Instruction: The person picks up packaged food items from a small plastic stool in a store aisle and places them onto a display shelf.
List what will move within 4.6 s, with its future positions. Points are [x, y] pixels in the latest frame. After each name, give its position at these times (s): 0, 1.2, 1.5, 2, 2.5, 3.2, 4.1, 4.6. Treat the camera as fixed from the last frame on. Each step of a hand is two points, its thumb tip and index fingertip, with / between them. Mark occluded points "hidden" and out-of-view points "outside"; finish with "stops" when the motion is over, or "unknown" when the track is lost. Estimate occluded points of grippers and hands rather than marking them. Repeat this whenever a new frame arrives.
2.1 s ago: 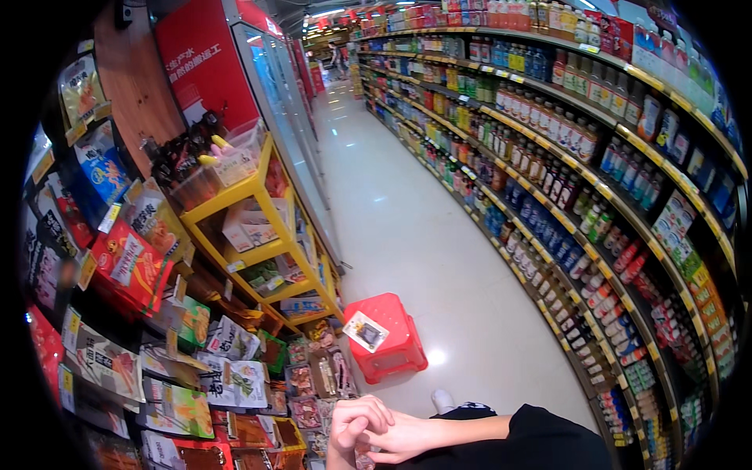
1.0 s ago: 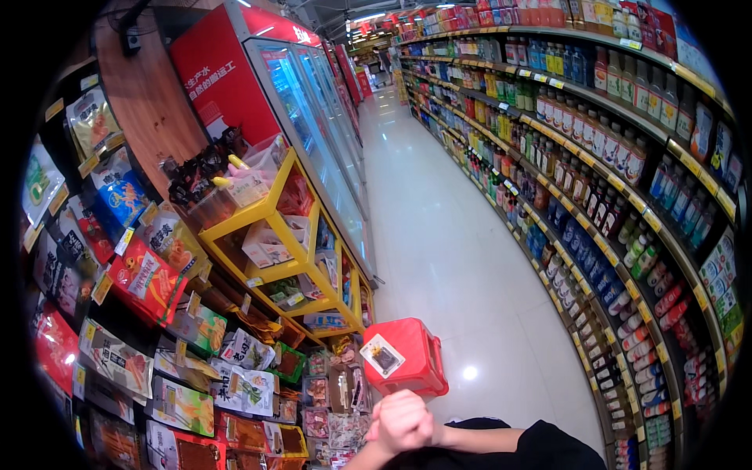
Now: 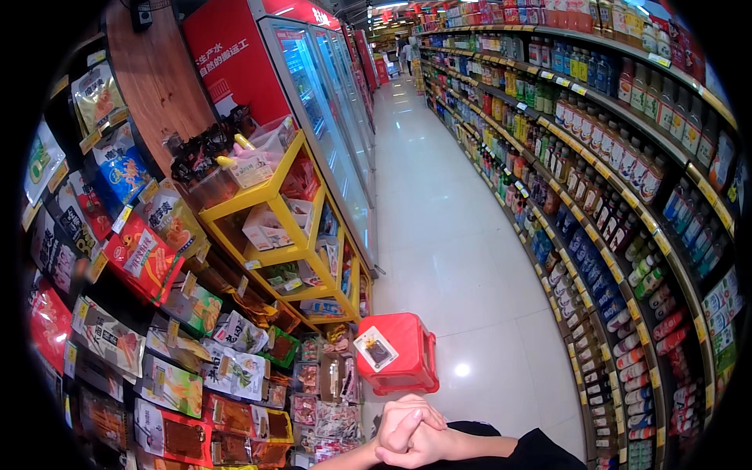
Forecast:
left hand: [418, 420]/[433, 427] [437, 416]/[452, 444] [447, 422]/[453, 448] [458, 406]/[447, 410] [493, 441]/[465, 438] [460, 426]/[447, 427] [435, 391]/[444, 395] [422, 407]/[426, 414]
right hand: [379, 452]/[379, 448] [403, 452]/[404, 449] [409, 457]/[410, 454] [477, 368]/[456, 369] [460, 394]/[441, 420] [423, 396]/[418, 402] [376, 410]/[389, 411] [397, 391]/[402, 394]

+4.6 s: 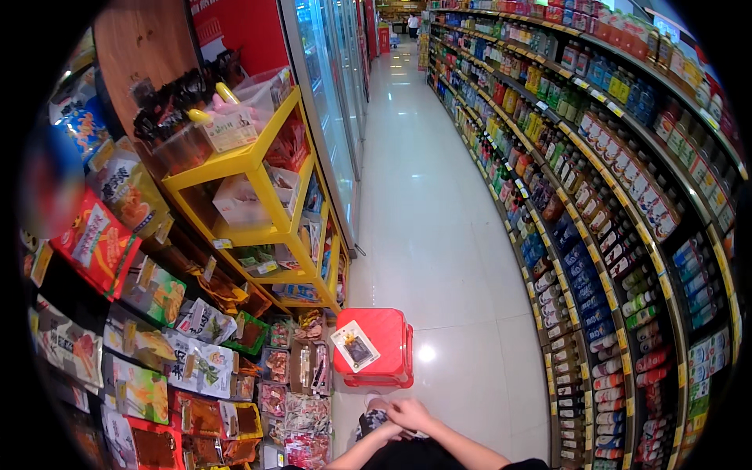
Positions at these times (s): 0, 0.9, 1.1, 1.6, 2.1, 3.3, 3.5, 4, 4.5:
white snack packet with yellow cartoon and dark window: [355, 345] [346, 342] [352, 351] [374, 373] [393, 431] hidden hidden hidden hidden
left hand: [408, 421]/[411, 427] [350, 370]/[338, 367] [364, 376]/[359, 377] [379, 386]/[377, 385] [393, 443]/[391, 436] outside outside unknown
right hand: [386, 410]/[391, 411] [367, 361]/[376, 348] [374, 367]/[381, 362] [393, 392]/[394, 390] [403, 430]/[396, 424] outside outside unknown

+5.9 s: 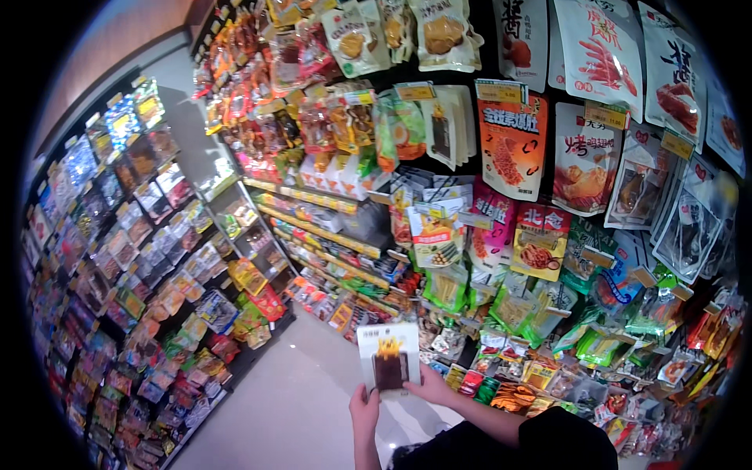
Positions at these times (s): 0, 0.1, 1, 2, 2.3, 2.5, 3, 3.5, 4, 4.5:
white snack packet with yellow cartoon and dark window: [389, 360] [408, 331] [431, 133] [435, 130] [437, 133] [435, 134] [433, 129] [432, 129] [438, 133] [434, 127]
left hand: [377, 393]/[370, 386] [389, 369]/[381, 358] [418, 183]/[408, 159] [430, 182]/[419, 159] [431, 183]/[421, 160] [431, 182]/[421, 159] [430, 135]/[412, 106] [433, 129]/[421, 106] [441, 130]/[433, 107] [435, 181]/[432, 156]
right hand: [405, 384]/[407, 366] [420, 360]/[423, 346] [447, 167]/[454, 159] [455, 156]/[462, 149] [453, 156]/[461, 152] [454, 159]/[461, 153] [457, 154]/[463, 148] [453, 153]/[459, 147] [456, 155]/[461, 150] [459, 196]/[470, 183]

